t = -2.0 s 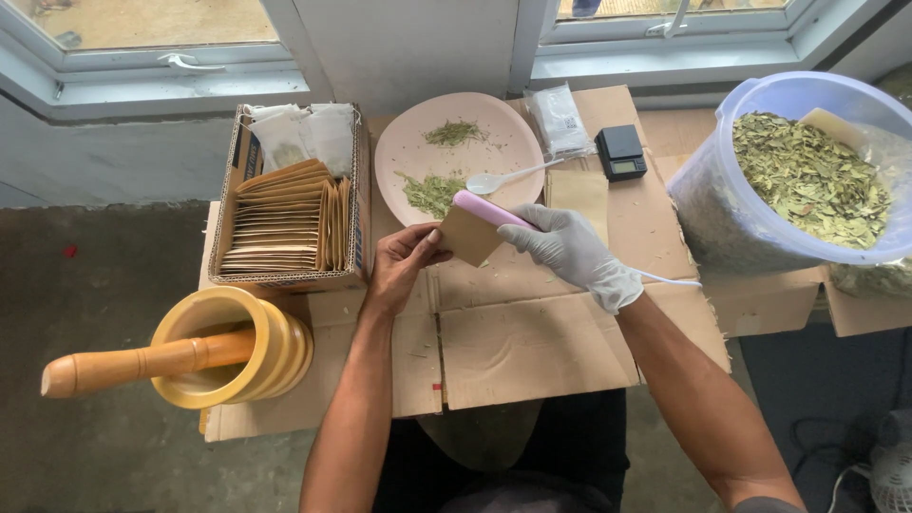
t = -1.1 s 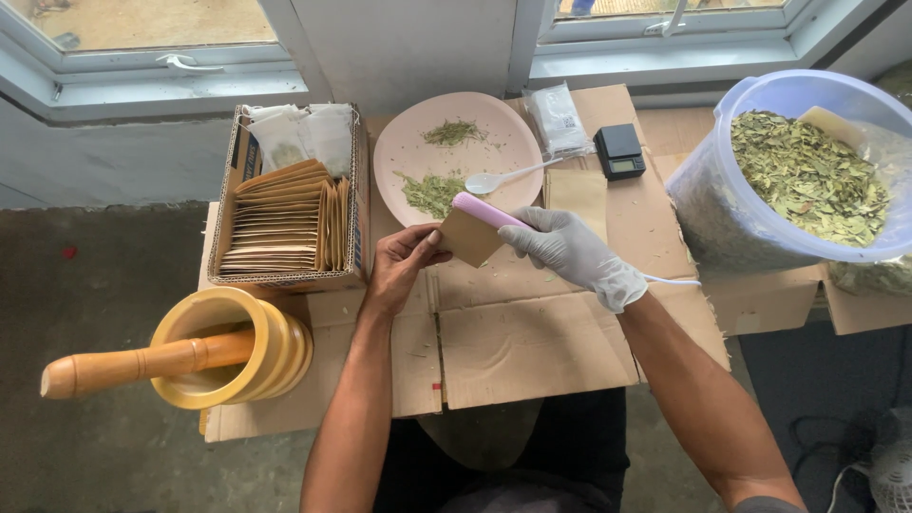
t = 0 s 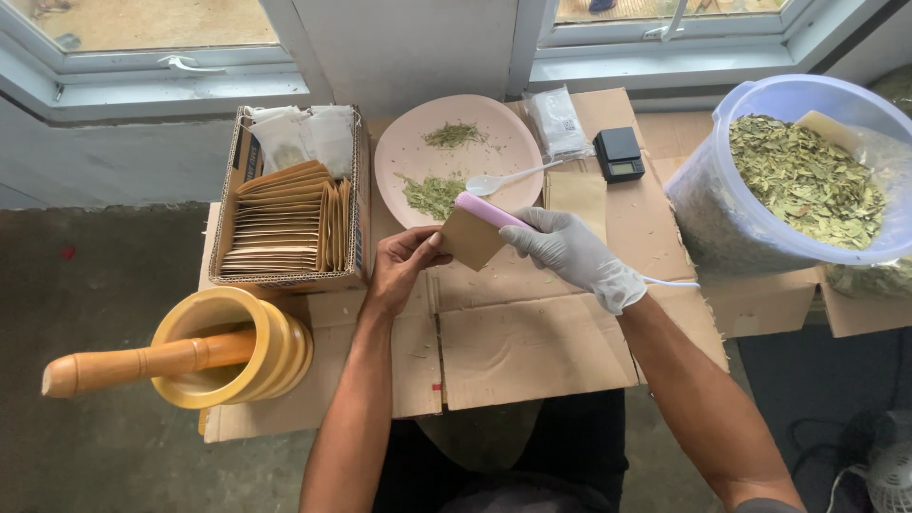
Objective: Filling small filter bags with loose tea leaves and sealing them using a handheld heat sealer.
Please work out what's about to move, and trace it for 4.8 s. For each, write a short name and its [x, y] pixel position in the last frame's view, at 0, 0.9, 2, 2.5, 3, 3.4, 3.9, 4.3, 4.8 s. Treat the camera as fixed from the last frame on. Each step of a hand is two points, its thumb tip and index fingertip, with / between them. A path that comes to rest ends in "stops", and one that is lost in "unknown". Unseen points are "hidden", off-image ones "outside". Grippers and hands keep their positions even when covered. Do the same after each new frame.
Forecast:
pink handheld heat sealer: [509, 221] [511, 215] [510, 216] [509, 215] [510, 216] [514, 220] [587, 216] [654, 231] [646, 239]
brown kraft paper pouch: [470, 239] [470, 239] [470, 241] [469, 241] [470, 241] [470, 241] [477, 226] [472, 222] [471, 219]
right hand: [500, 233]/[501, 232] [503, 232]/[508, 208] [503, 232]/[507, 206] [503, 232]/[508, 206] [502, 233]/[507, 208] [506, 239]/[511, 206] [570, 242]/[595, 183] [632, 246]/[668, 218] [622, 254]/[666, 220]

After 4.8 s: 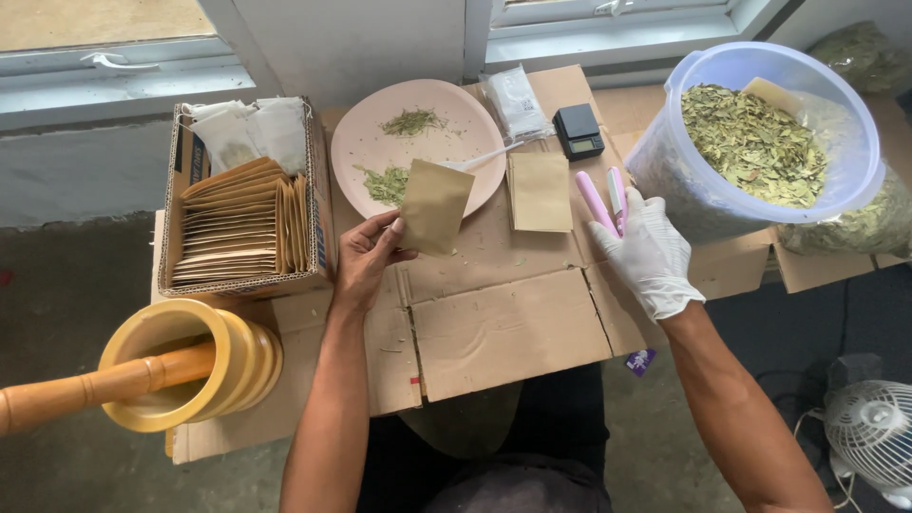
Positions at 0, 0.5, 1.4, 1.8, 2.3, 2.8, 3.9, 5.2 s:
brown kraft paper pouch: [433, 207] [433, 208] [434, 193] [410, 185] [423, 205] [427, 207] [240, 165] [243, 182]
left hand: [398, 221]/[403, 211] [399, 221]/[404, 212] [395, 215]/[405, 205] [383, 220]/[391, 206] [392, 219]/[381, 178] [388, 213]/[418, 212] [220, 163]/[225, 165] [265, 158]/[266, 173]
right hand: [586, 230]/[626, 193] [585, 232]/[625, 196] [490, 216]/[492, 192] [444, 196]/[447, 186] [454, 213]/[453, 201] [464, 205]/[465, 185] [504, 265]/[500, 253] [306, 286]/[295, 259]

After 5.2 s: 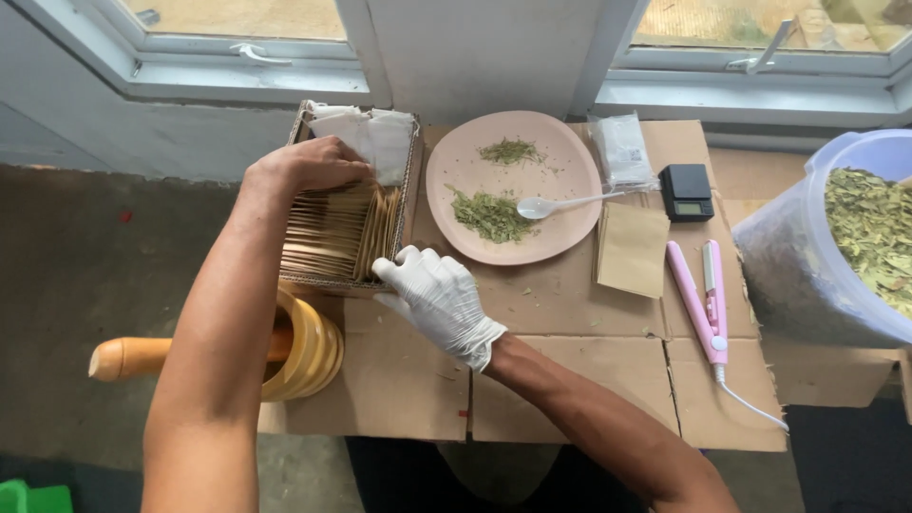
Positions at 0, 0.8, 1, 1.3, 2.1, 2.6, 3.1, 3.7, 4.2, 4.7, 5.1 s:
white filter tea bag: [339, 131] [339, 131] [339, 131] [339, 131] [339, 131] [333, 130] [338, 128] [345, 125] [344, 120] [521, 231] [572, 288]
left hand: [373, 167]/[368, 179] [382, 154]/[372, 173] [379, 175]/[361, 189] [375, 180]/[372, 188] [342, 122]/[341, 140] [316, 136]/[325, 106] [317, 127]/[318, 120] [326, 142]/[325, 131] [325, 106]/[325, 107] [531, 221]/[507, 214] [575, 273]/[560, 273]
right hand: [381, 295]/[378, 268] [381, 295]/[377, 257] [383, 292]/[377, 260] [382, 291]/[379, 260] [382, 300]/[367, 243] [393, 309]/[383, 254] [394, 311]/[387, 254] [398, 314]/[386, 258] [406, 312]/[401, 257] [487, 284]/[540, 224] [564, 282]/[578, 268]

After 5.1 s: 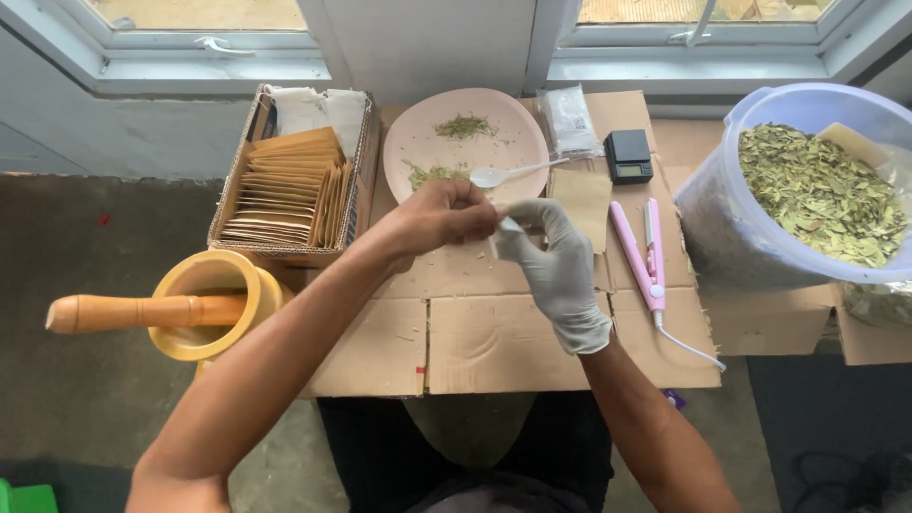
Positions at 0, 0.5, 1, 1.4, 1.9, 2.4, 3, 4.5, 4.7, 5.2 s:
pink handheld heat sealer: [643, 256] [643, 256] [643, 256] [643, 256] [643, 256] [639, 246] [595, 274] [530, 272] stops
white filter tea bag: [504, 235] [508, 244] [514, 248] [494, 264] [491, 256] [472, 230] [481, 253] [492, 279] stops
left hand: [500, 215]/[492, 221] [496, 239]/[495, 230] [447, 271]/[440, 257] [498, 295]/[475, 238] [492, 273]/[456, 205] [472, 250]/[450, 181] [478, 276]/[464, 206] [491, 292]/[493, 226] [490, 291]/[491, 223] [486, 290]/[485, 217]
right hand: [496, 230]/[509, 217] [495, 233]/[504, 221] [517, 221]/[520, 215] [490, 234]/[492, 227] [499, 230]/[503, 217] [610, 269]/[671, 236] [574, 285]/[586, 238] [517, 286]/[525, 265] stops

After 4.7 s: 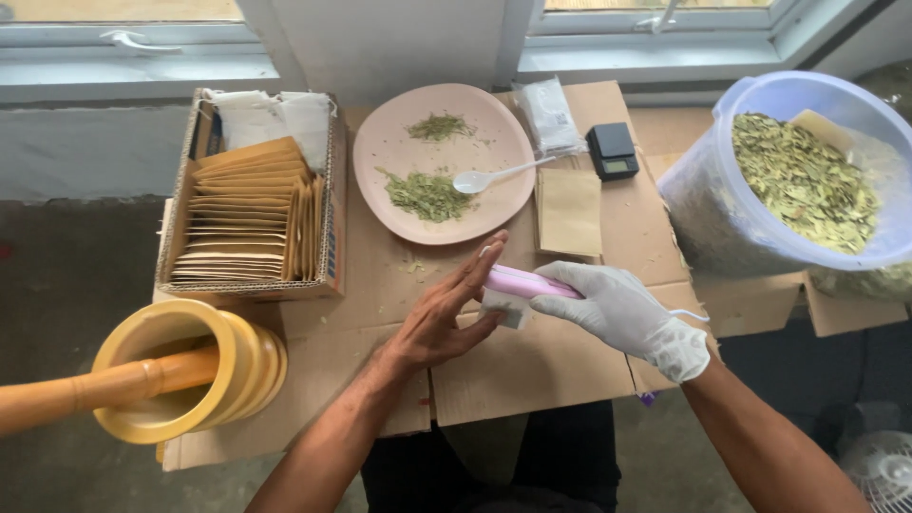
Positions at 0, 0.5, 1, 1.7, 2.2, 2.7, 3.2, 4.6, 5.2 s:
left hand: [501, 313]/[503, 243] [497, 312]/[497, 237] [497, 310]/[495, 234] [497, 309]/[499, 236] [499, 311]/[500, 235] [498, 309]/[499, 232] [502, 310]/[502, 235] [498, 308]/[495, 227] [497, 306]/[493, 226]
right hand: [526, 305]/[528, 279] [526, 303]/[527, 278] [524, 301]/[525, 277] [526, 302]/[528, 276] [528, 301]/[527, 276] [528, 302]/[526, 279] [532, 301]/[531, 290] [530, 293]/[531, 260] [530, 292]/[532, 260]

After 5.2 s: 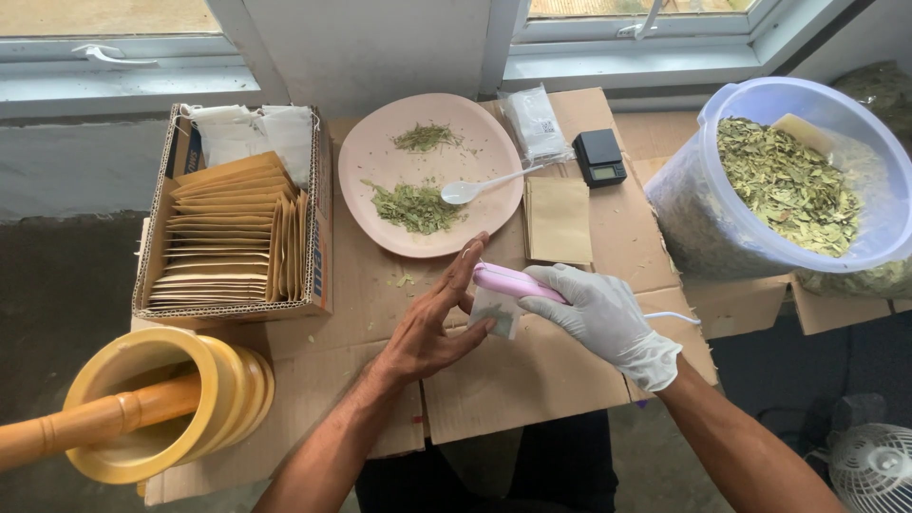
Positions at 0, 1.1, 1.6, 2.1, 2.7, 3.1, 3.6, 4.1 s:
right hand: [522, 304]/[523, 271] [519, 300]/[521, 267] [521, 298]/[522, 266] [520, 302]/[520, 272] [523, 303]/[515, 291] [529, 307]/[518, 297] stops

